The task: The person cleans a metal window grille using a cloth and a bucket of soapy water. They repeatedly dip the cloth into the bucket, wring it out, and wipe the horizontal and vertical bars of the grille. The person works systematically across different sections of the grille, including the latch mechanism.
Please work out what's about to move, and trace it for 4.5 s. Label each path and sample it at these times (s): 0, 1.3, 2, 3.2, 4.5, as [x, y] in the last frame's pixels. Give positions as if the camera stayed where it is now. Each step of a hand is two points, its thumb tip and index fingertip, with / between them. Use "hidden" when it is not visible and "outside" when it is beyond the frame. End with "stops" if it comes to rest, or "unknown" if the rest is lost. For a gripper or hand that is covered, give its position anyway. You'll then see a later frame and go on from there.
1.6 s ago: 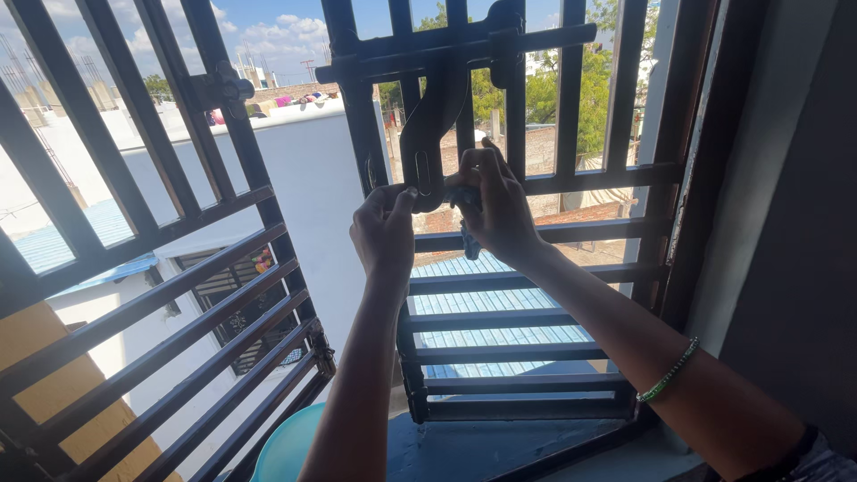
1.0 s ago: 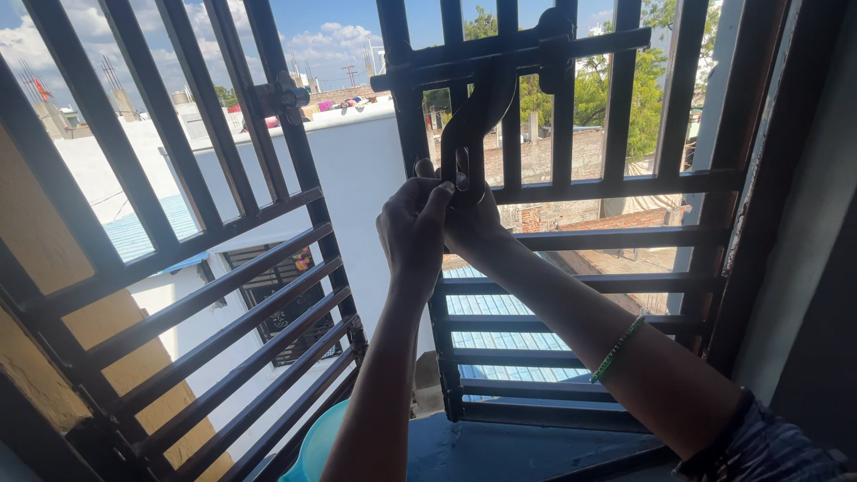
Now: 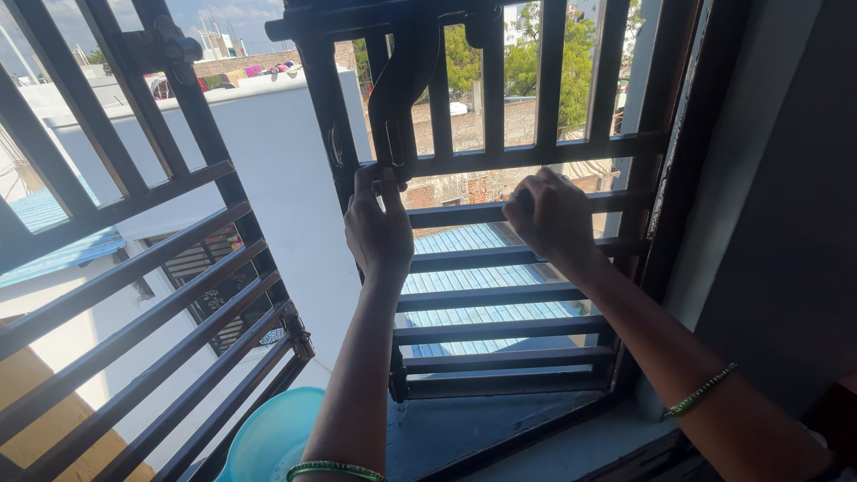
blue cleaning cloth: [517, 199] hidden [500, 271] [467, 272] [493, 340]
left hand: [384, 174]/[385, 181] [429, 214]/[388, 190] [469, 221]/[421, 208] [461, 253]/[417, 204] [452, 264]/[423, 206]
right hand: [509, 201]/[522, 198] [380, 220]/[392, 209] [505, 271]/[490, 252] [424, 288]/[411, 273] [497, 341]/[491, 318]

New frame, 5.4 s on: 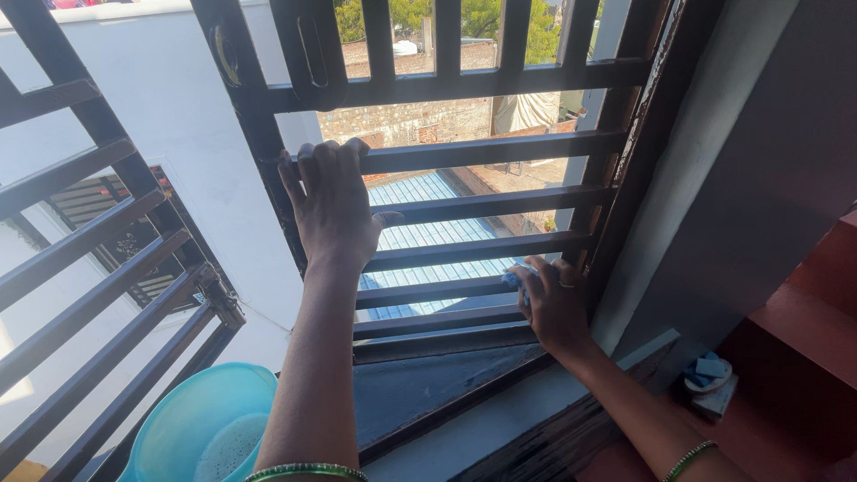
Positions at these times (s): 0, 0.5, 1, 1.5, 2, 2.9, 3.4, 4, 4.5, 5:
blue cleaning cloth: [518, 284] [560, 271] [546, 302] [553, 300] hidden hidden [460, 314] [233, 414] [251, 414] [268, 414]
turquoise plastic mug: [209, 428] [209, 428] [209, 428] [209, 428] [209, 428] [209, 428] [209, 428] [212, 454] [231, 454] [259, 432]
metal window grille panel with sliding latch: [455, 154] [455, 149] [454, 154] [456, 152] [451, 157] [461, 157] [474, 153] [406, 144] stops
left hand: [394, 221]/[354, 148] [396, 218]/[357, 148] [396, 221]/[357, 151] [401, 220]/[361, 154] [399, 219]/[360, 151] [390, 221]/[357, 154] [392, 219]/[353, 147] [174, 455]/[142, 435] [207, 440]/[179, 422] [222, 433]/[198, 415]
right hand: [521, 294]/[514, 268] [566, 292]/[567, 262] [554, 321]/[552, 298] [563, 307]/[560, 299] [373, 331]/[369, 323] [349, 342]/[355, 331] [459, 336]/[452, 300] [206, 412]/[214, 396] [282, 456]/[278, 457] [272, 368]/[260, 384]

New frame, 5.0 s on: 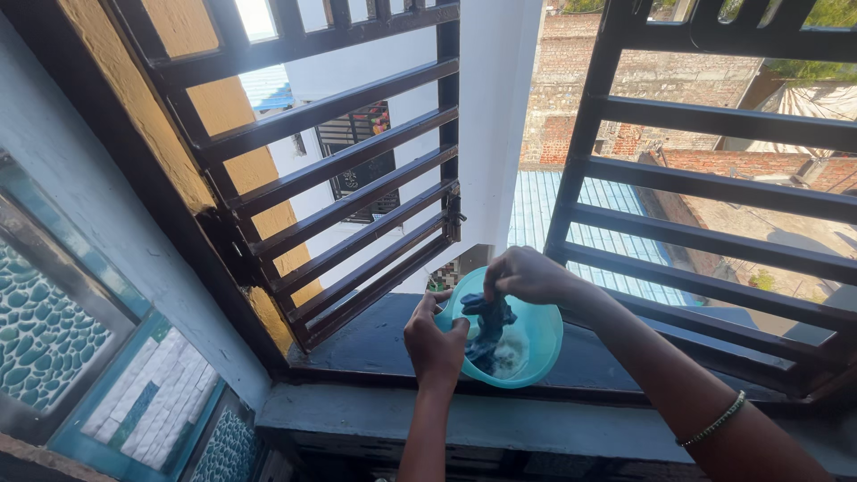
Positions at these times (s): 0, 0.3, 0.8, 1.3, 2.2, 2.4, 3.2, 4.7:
blue cleaning cloth: [487, 321] [488, 358] [485, 355] [473, 355] [479, 359] [481, 346] [458, 303] [543, 277]
turquoise plastic mug: [506, 327] [501, 323] [499, 327] [491, 322] [492, 319] [487, 317] [467, 313] [484, 313]
left hand: [460, 317]/[449, 296] [459, 321]/[448, 299] [454, 326]/[440, 305] [447, 326]/[432, 307] [447, 324]/[434, 304] [443, 321]/[429, 303] [423, 321]/[410, 312] [479, 275]/[469, 265]
right hand: [503, 287]/[488, 295] [475, 363]/[462, 353] [471, 337]/[460, 322] [460, 348]/[460, 342] [478, 365]/[472, 357] [455, 334]/[456, 337] [449, 306]/[445, 299] [521, 271]/[525, 266]

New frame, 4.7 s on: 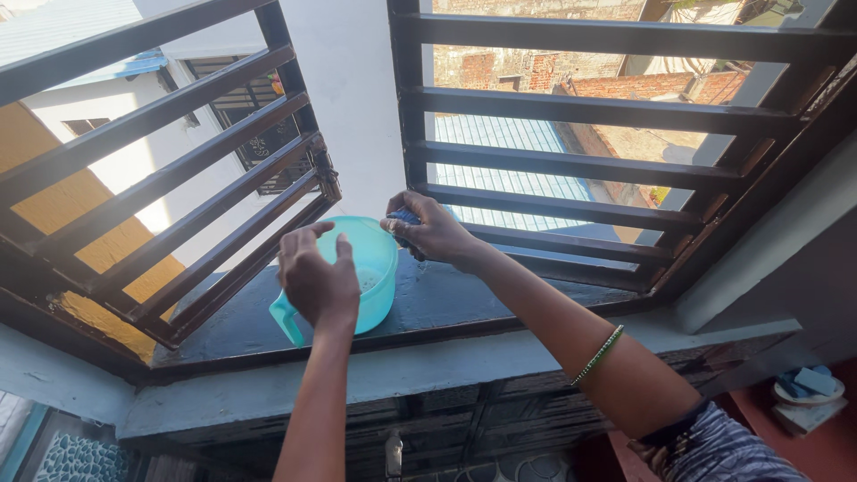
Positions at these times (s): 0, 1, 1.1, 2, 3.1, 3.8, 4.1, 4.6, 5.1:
blue cleaning cloth: [407, 228] [485, 231] [493, 242] [487, 233] [707, 13] [527, 5] [624, 29] [519, 9] [725, 24]
turquoise plastic mug: [348, 274] [362, 260] stops
metal window grille panel with sliding latch: [609, 37] [609, 37] [609, 37] [609, 37] [558, 70] [575, 60] [561, 70] [547, 73] [537, 79]
left hand: [339, 237]/[326, 229] [472, 223]/[459, 215] [479, 228]/[468, 219] [462, 210]/[459, 205] [719, 71]/[730, 50] outside [655, 43]/[619, 15] [561, 6]/[532, 22] [776, 46]/[723, 35]
right hand: [382, 225]/[389, 219] [536, 207]/[528, 229] [512, 222]/[512, 234] [494, 234]/[493, 225] [700, 95]/[703, 84] [686, 88]/[689, 104] [574, 109]/[598, 126] [561, 109]/[585, 111] [578, 118]/[585, 122]

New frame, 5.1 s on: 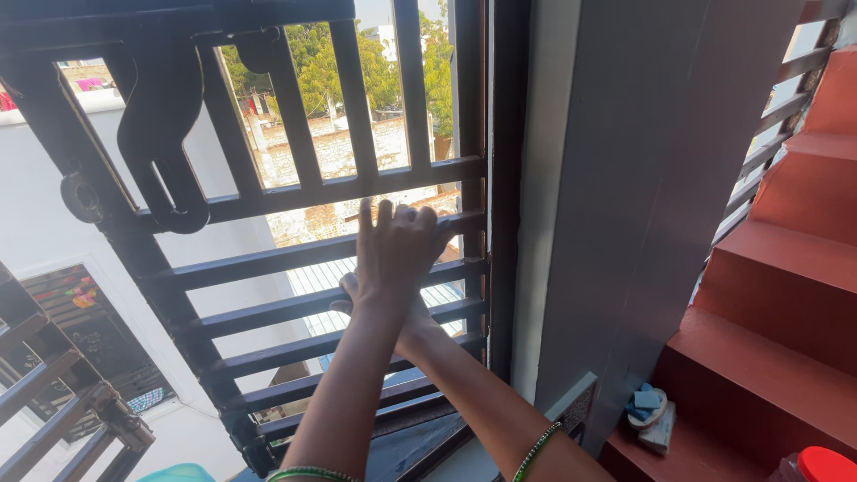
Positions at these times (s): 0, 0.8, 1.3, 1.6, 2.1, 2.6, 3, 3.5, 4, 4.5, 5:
blue cleaning cloth: [418, 221] [383, 241] [426, 244] [277, 269] [334, 256] [426, 241] [212, 284] [347, 283] [404, 294] [325, 317] hidden
left hand: [454, 230]/[422, 226] [408, 238]/[362, 235] [424, 233]/[414, 221] [277, 269]/[275, 245] [339, 257]/[324, 242] [420, 227]/[410, 216] [188, 287]/[213, 252] [343, 284]/[342, 263] [392, 291]/[386, 276] [311, 308]/[310, 285] [451, 271]/[445, 236]
right hand: [348, 305]/[360, 301] [353, 299]/[361, 302] [352, 297]/[365, 286] [340, 304]/[358, 289] [337, 309]/[359, 291] [346, 300]/[357, 297] [347, 303]/[355, 291] [412, 251]/[397, 242] [407, 237]/[413, 222] [402, 236]/[413, 221] [392, 244]/[403, 219]

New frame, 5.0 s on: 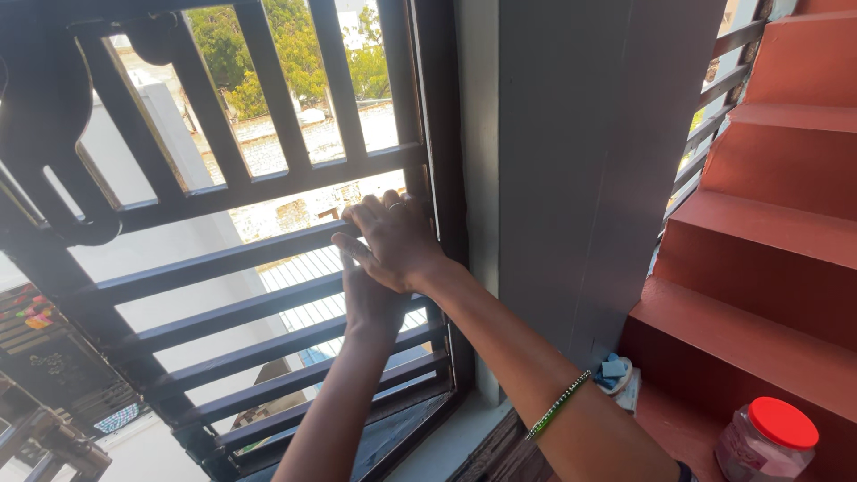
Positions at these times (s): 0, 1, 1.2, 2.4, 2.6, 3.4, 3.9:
blue cleaning cloth: hidden hidden [348, 293] [251, 358] [338, 347] [274, 362] [394, 303]
left hand: [405, 264]/[396, 229] [418, 258]/[401, 223] [337, 294]/[329, 275] [250, 352]/[229, 341] [357, 345]/[320, 328] [277, 363]/[261, 344] [439, 301]/[433, 273]
right hand: [338, 241]/[349, 214] [342, 238]/[353, 214] [343, 238]/[353, 215] [342, 248]/[355, 217] [339, 248]/[357, 217] [340, 247]/[358, 220] [366, 253]/[354, 213]

